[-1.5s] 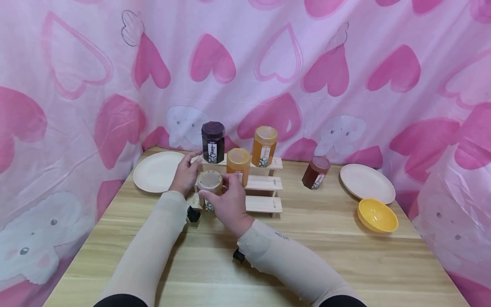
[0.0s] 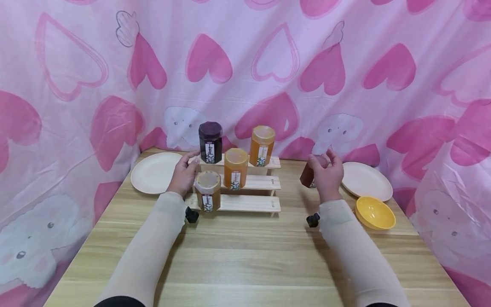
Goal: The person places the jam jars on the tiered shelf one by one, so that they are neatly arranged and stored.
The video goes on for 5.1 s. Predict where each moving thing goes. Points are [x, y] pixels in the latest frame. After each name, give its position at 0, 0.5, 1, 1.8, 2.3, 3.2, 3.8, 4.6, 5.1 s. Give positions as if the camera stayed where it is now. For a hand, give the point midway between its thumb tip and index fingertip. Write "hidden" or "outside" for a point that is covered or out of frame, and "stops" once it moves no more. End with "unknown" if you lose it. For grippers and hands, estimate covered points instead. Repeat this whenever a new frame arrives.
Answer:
red jam jar: [313, 171] [314, 171] [313, 172] [314, 178] [307, 184] [270, 195] [261, 195] stops
right hand: [321, 152] [321, 159] [319, 161] [319, 165] [311, 172] [273, 186] [262, 186] stops

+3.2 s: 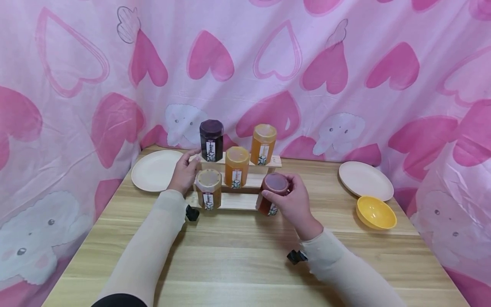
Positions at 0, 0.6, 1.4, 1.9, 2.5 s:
right hand: [274, 185] [263, 185] stops

